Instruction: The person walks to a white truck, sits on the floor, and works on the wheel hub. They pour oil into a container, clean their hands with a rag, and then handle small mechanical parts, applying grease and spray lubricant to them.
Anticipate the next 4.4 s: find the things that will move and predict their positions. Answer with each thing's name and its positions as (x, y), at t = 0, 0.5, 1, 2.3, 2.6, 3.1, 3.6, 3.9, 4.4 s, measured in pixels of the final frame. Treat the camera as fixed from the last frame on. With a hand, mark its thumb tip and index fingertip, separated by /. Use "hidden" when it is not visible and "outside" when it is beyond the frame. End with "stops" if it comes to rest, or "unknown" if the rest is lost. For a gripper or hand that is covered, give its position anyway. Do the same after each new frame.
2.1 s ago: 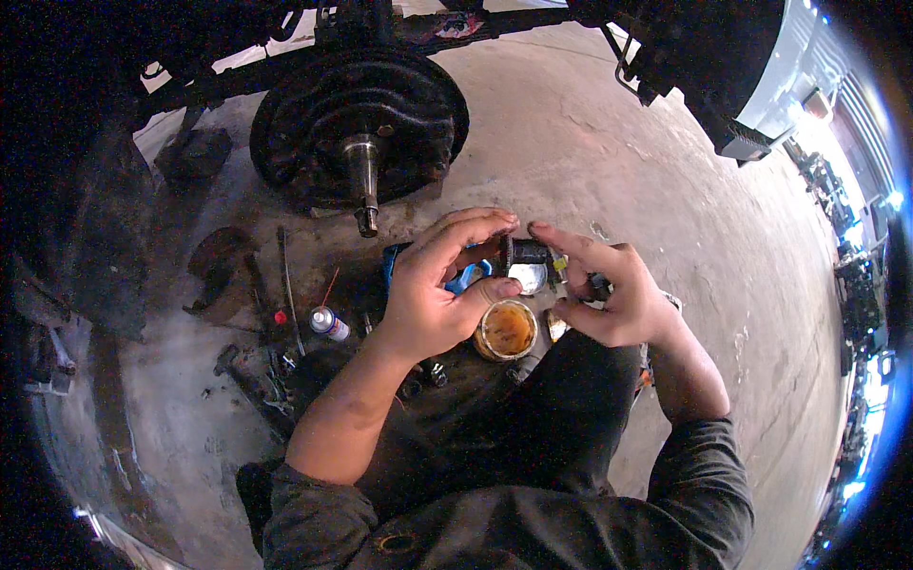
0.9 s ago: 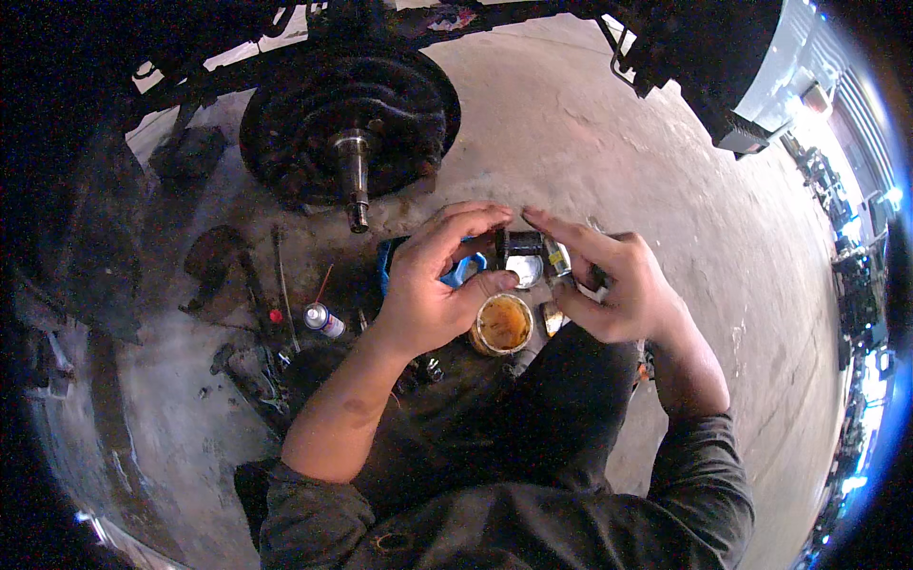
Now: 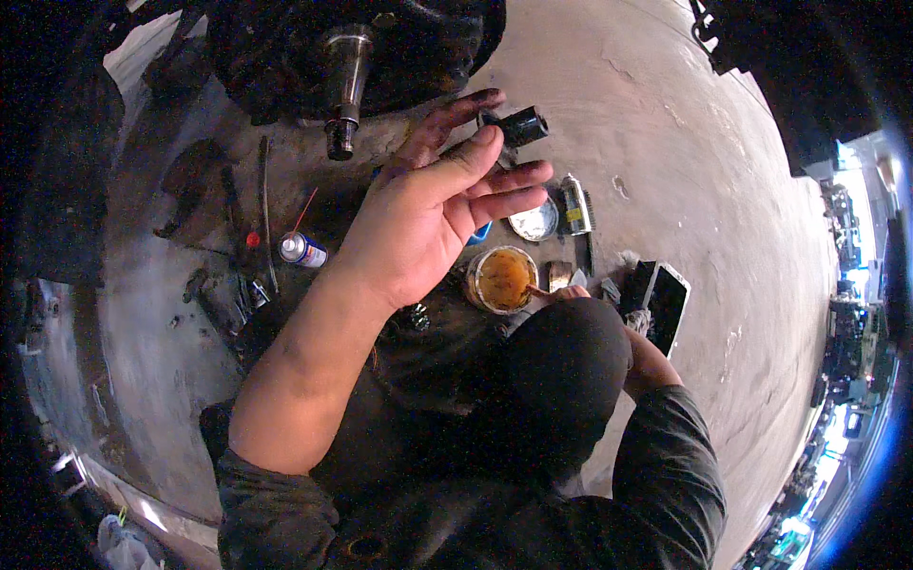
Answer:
black flanged adjuster sleeve: (516, 128) (512, 125) (510, 130) (586, 236) (589, 267) (597, 299) (592, 303) (601, 292) (600, 308)
dark threaded adjuster bolt: hidden hidden hidden hidden (700, 308) (694, 322) (687, 338) (686, 342) (685, 349)
left hand: (475, 121)/(506, 102) (463, 104)/(496, 100) (480, 117)/(490, 102) (552, 284)/(568, 161) (554, 315)/(583, 201) (559, 340)/(602, 229) (554, 343)/(603, 242) (565, 339)/(601, 225) (562, 353)/(603, 221)
right hand: (554, 286)/(541, 270) (528, 273)/(536, 277) (525, 281)/(525, 271) (648, 289)/(620, 194) (654, 316)/(634, 231) (646, 336)/(622, 258) (639, 360)/(619, 275) (642, 361)/(623, 330) (638, 360)/(642, 270)

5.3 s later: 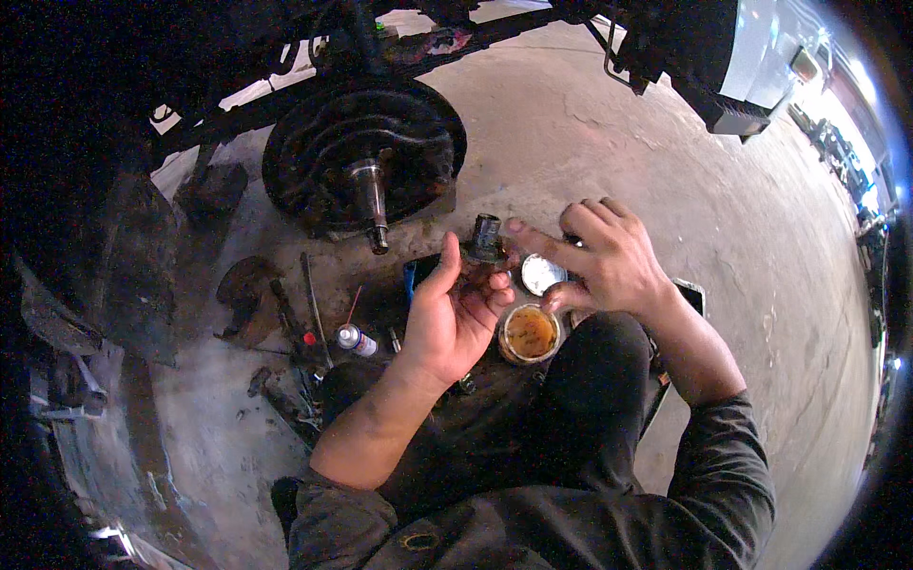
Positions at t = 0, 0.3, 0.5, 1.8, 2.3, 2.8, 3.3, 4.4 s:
black flanged adjuster sleeve: (485, 239) (489, 243) (488, 239) (458, 231) (464, 230) (506, 251) (530, 299) (544, 252)
dark threaded adjuster bolt: hidden hidden hidden hidden hidden (593, 232) (572, 255) hidden
left hand: (445, 238)/(487, 245) (446, 240)/(492, 251) (444, 237)/(486, 249) (434, 228)/(461, 236) (442, 228)/(463, 235) (521, 269)/(485, 207) (513, 298)/(517, 231) (481, 347)/(481, 347)
right hand: (541, 317)/(509, 233) (531, 316)/(504, 228) (537, 316)/(510, 226) (579, 346)/(570, 332) (586, 345)/(581, 333) (565, 245)/(557, 216) (546, 283)/(540, 273) (555, 250)/(551, 254)

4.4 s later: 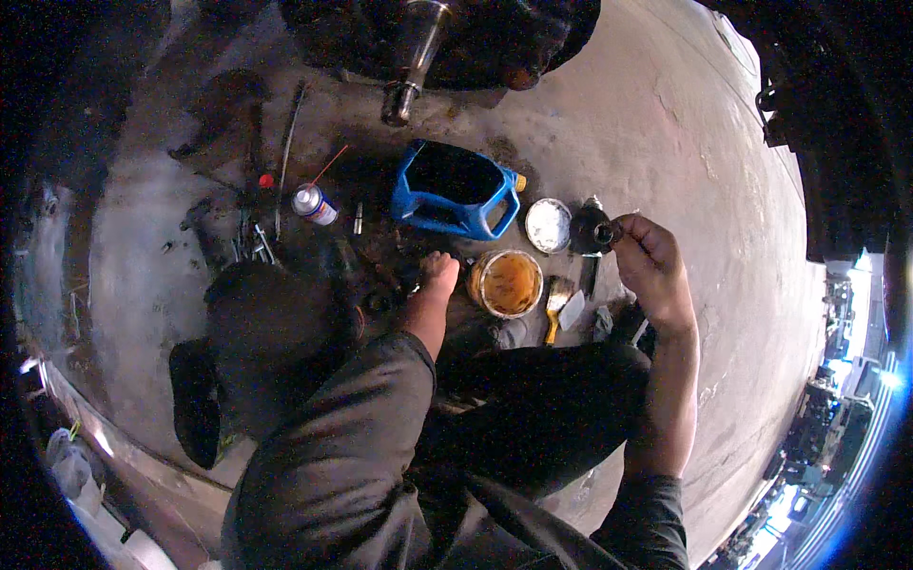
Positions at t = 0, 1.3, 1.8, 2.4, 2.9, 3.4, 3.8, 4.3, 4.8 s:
black flanged adjuster sleeve: (599, 234) (591, 214) (604, 198) (576, 260) (571, 258) (579, 276) (557, 297) (556, 269) (563, 266)
black brake wheel cylinder body: hidden hidden (516, 243) (520, 276) (530, 274) (534, 280) (520, 287) (521, 262) (527, 261)
dark threaded adjuster bolt: hidden hidden hidden hidden hidden (643, 310) (628, 320) (615, 299) hidden
left hand: (448, 266)/(448, 266) (451, 266)/(455, 258) (523, 284)/(526, 245) (546, 334)/(551, 193) (553, 338)/(578, 226) (555, 351)/(584, 211) (541, 362)/(580, 199) (553, 317)/(566, 180) (549, 307)/(567, 192)
right hand: (613, 242)/(605, 241) (614, 225)/(613, 229) (624, 212)/(634, 205) (608, 256)/(626, 254) (594, 280)/(614, 275) (577, 322)/(604, 274) (571, 353)/(582, 295) (540, 314)/(573, 245) (545, 297)/(580, 246)

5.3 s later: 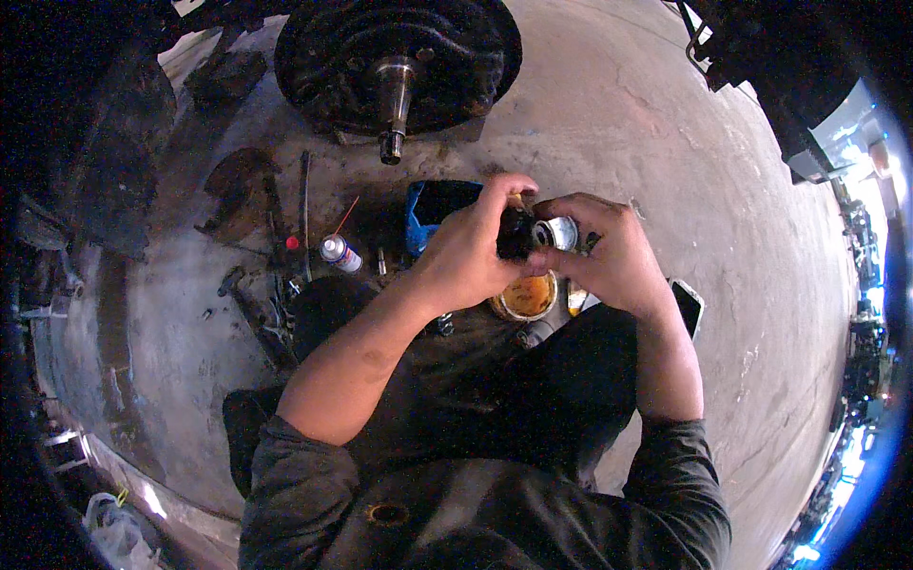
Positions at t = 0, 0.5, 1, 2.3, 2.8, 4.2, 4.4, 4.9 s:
dark threaded adjuster bolt: hidden hidden hidden (535, 166) (539, 173) (546, 180) (554, 182) (550, 167)
left hand: (540, 258)/(529, 185) (489, 288)/(485, 270) (474, 314)/(472, 293) (526, 169)/(536, 173) (521, 170)/(535, 171) (530, 187)/(542, 171) (535, 188)/(548, 171) (528, 175)/(541, 165)
right hand: (538, 239)/(555, 213) (563, 219)/(567, 202) (573, 205)/(573, 190) (582, 167)/(561, 181) (544, 217)/(566, 162) (541, 226)/(592, 158) (536, 239)/(578, 153) (547, 224)/(572, 148)

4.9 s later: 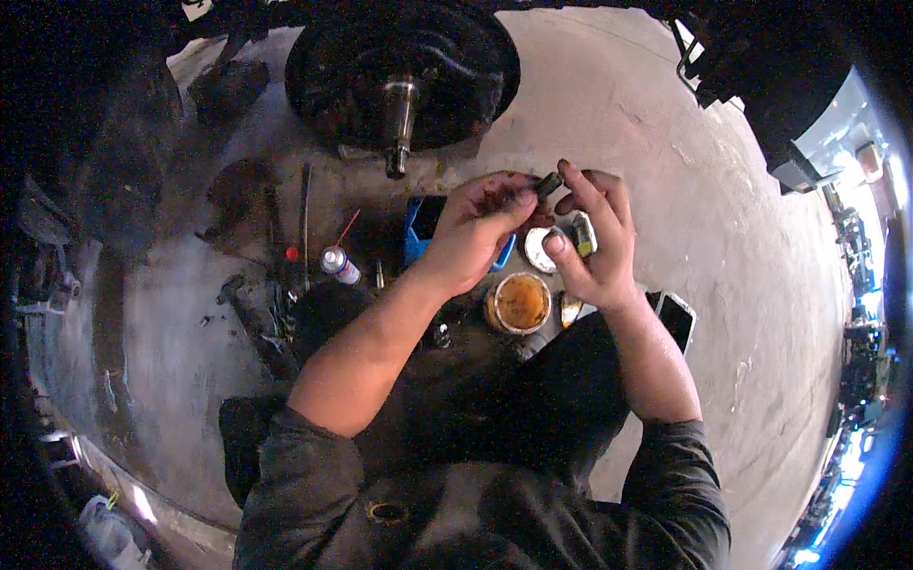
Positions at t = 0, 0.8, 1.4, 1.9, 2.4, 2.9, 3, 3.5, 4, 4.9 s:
black flanged adjuster sleeve: hidden hidden hidden hidden hidden (472, 285) (484, 264) (526, 272) (494, 206) (488, 192)
black brake wheel cylinder body: hidden hidden hidden hidden (440, 329) (465, 291) (476, 269) (495, 278) (488, 222) (476, 207)
dark threaded adjuster bolt: (545, 187) (534, 178) (542, 190) (585, 194) (585, 188) (593, 169) (603, 168) (590, 184) (582, 206) (545, 208)
left hand: (525, 194)/(536, 185) (516, 187)/(525, 181) (525, 195)/(533, 191) (515, 280)/(506, 286) (465, 328)/(457, 308) (475, 295)/(464, 278) (488, 274)/(476, 254) (524, 283)/(506, 249) (533, 235)/(515, 201) (532, 210)/(504, 191)
right hand: (543, 240)/(565, 169) (551, 236)/(566, 169) (554, 229)/(573, 172) (577, 200)/(614, 152) (577, 190)/(613, 144) (587, 178)/(618, 140) (601, 177)/(628, 145) (596, 192)/(607, 156) (599, 212)/(596, 164) (549, 224)/(579, 164)

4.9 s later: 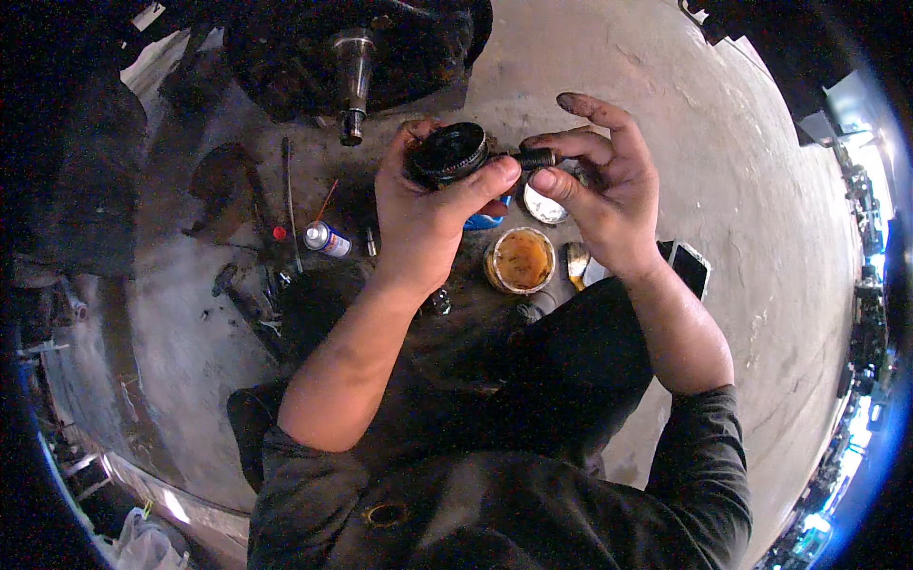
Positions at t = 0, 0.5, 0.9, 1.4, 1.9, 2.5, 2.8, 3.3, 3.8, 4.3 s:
black flanged adjuster sleeve: (452, 147) (416, 136) (399, 132) (394, 131) (383, 143) (395, 140) (402, 135) (398, 149) (408, 178) (413, 157)
black brake wheel cylinder body: (439, 167) (410, 153) (393, 148) (390, 148) (382, 161) (393, 157) (400, 153) (397, 168) (377, 186) (389, 168)
dark threaded adjuster bolt: (528, 160) (492, 143) (471, 134) (468, 132) (459, 140) (469, 139) (478, 140) (476, 160) (463, 165) (455, 157)
left hand: (510, 163)/(475, 143) (468, 144)/(445, 139) (449, 136)/(427, 134) (446, 138)/(429, 133) (421, 144)/(430, 142) (445, 141)/(433, 136) (446, 138)/(447, 136) (452, 162)/(424, 142) (466, 185)/(387, 144) (458, 164)/(389, 132)
right hand: (535, 180)/(569, 101) (544, 213)/(535, 237) (523, 232)/(498, 256) (560, 216)/(523, 240) (562, 221)/(561, 219) (527, 272)/(530, 270) (574, 220)/(570, 216) (617, 141)/(504, 137) (596, 132)/(555, 117) (535, 188)/(529, 167)

